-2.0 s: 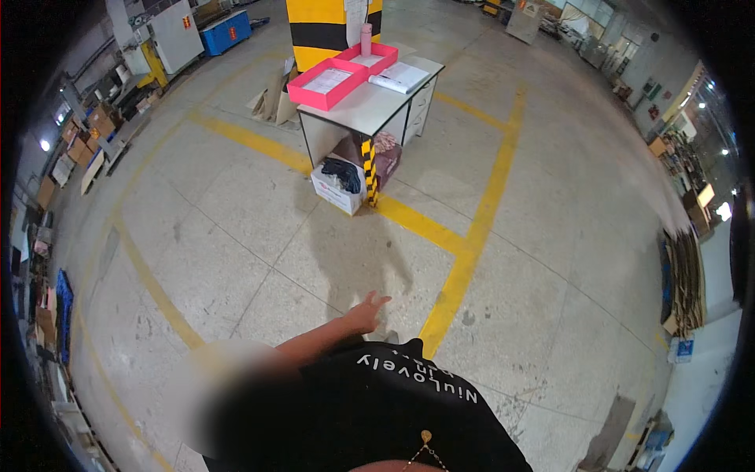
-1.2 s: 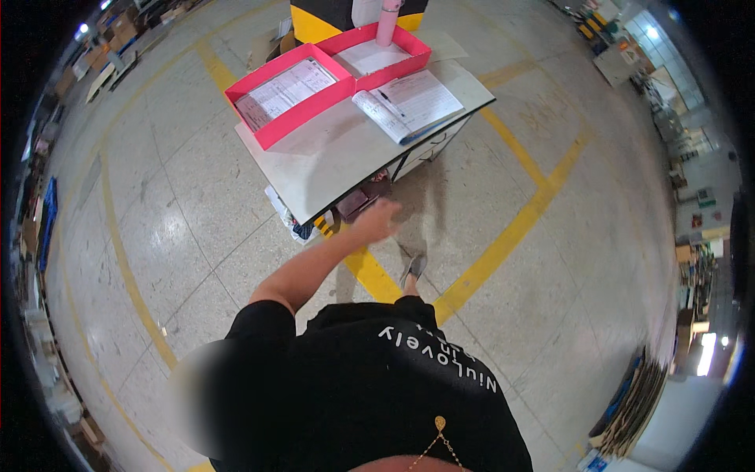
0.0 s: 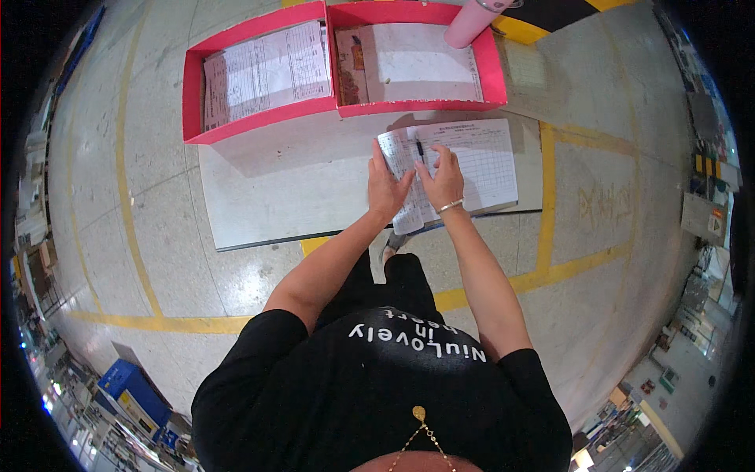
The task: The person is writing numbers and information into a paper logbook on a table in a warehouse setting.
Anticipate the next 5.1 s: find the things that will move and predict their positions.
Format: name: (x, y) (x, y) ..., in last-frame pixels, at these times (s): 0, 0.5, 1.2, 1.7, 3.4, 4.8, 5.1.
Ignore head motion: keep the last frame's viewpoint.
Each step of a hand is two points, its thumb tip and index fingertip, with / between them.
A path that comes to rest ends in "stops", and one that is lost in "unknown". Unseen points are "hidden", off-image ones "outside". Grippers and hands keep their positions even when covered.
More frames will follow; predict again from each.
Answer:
clear pen with black grip: (422, 160) (419, 172) (454, 169) (438, 171) stops
left hand: (409, 174)/(370, 141) (401, 178)/(402, 157) stops
right hand: (420, 166)/(432, 150) (427, 167)/(421, 153) (433, 169)/(440, 164) (422, 148)/(421, 155) stops

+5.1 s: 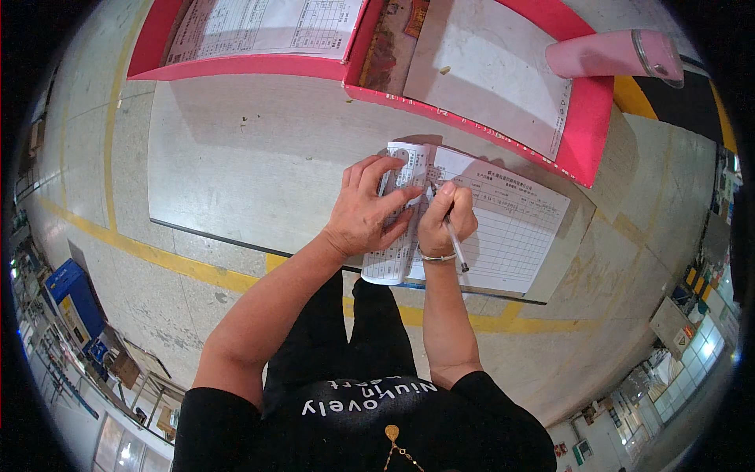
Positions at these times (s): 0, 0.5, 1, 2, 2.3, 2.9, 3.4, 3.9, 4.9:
right hand: (443, 183)/(439, 201) (451, 184)/(446, 199) (449, 182)/(444, 197) (449, 181)/(444, 197) (450, 183)/(444, 197) (454, 185)/(448, 200) (453, 185)/(447, 198) (455, 185)/(448, 200) (459, 189)/(451, 205)

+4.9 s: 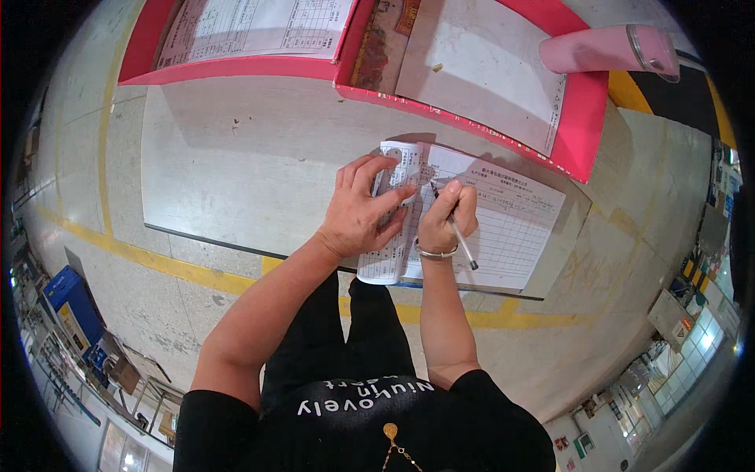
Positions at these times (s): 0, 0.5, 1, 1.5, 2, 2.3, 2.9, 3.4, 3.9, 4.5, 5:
clear pen with black grip: (455, 228) (452, 223) (452, 221) (455, 226) (453, 223) (461, 226) (443, 230) stops
right hand: (454, 183)/(446, 199) (449, 176)/(443, 193) (449, 177)/(442, 193) (455, 179)/(447, 194) (453, 178)/(445, 195) (458, 182)/(448, 198) (440, 185)/(435, 199) (438, 181)/(434, 198) stops

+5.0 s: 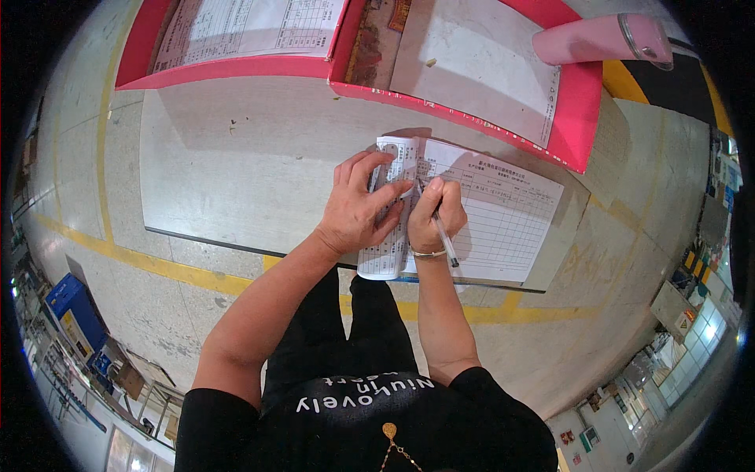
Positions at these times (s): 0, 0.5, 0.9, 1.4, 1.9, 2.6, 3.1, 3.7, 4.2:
clear pen with black grip: (439, 224) (440, 226) (440, 226) (440, 226) (441, 227) (444, 228) (442, 225) (443, 226) (455, 228)
right hand: (433, 178)/(432, 198) (437, 179)/(433, 198) (437, 179)/(433, 198) (437, 181)/(432, 198) (437, 181)/(433, 199) (442, 180)/(436, 195) (440, 181)/(436, 198) (443, 182)/(438, 199) (450, 186)/(442, 201)

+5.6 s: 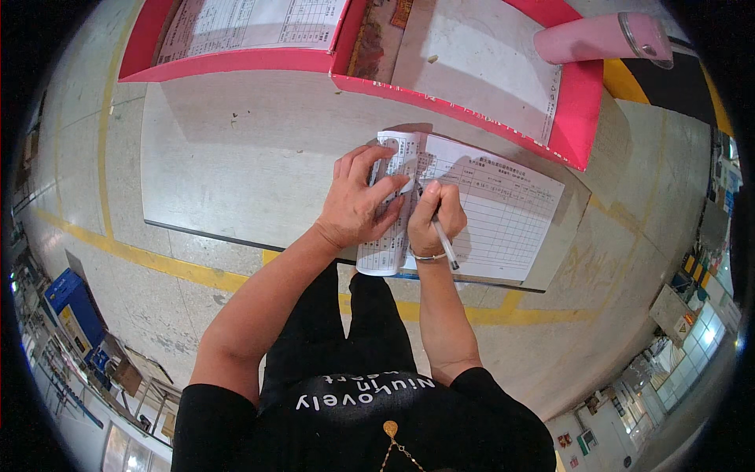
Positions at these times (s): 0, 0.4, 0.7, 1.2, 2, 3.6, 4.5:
clear pen with black grip: (438, 227) (440, 227) (438, 227) (440, 230) (441, 229) (440, 233) (453, 224)

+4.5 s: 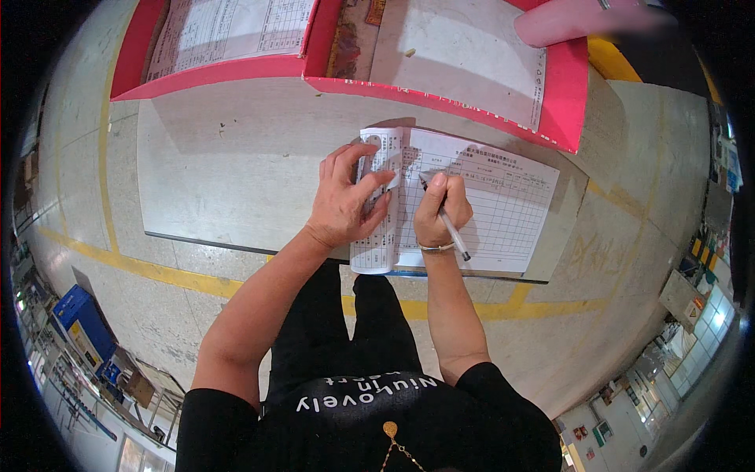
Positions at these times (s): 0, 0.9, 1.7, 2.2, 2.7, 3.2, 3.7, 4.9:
clear pen with black grip: (445, 218) (442, 216) (445, 220) (444, 219) (443, 220) (458, 226) (507, 239) (478, 236)
left hand: (379, 195)/(389, 176) (379, 196)/(390, 174) (379, 196)/(390, 176) (380, 196)/(391, 177) (379, 196)/(390, 176) (379, 195)/(390, 175) (376, 196)/(383, 176) (403, 280)/(431, 236)
right hand: (434, 176)/(431, 191) (434, 171)/(432, 187) (432, 176)/(431, 193) (439, 177)/(436, 196) (436, 176)/(433, 194) (452, 180)/(445, 200) (510, 200)/(496, 214) (466, 195)/(463, 210)

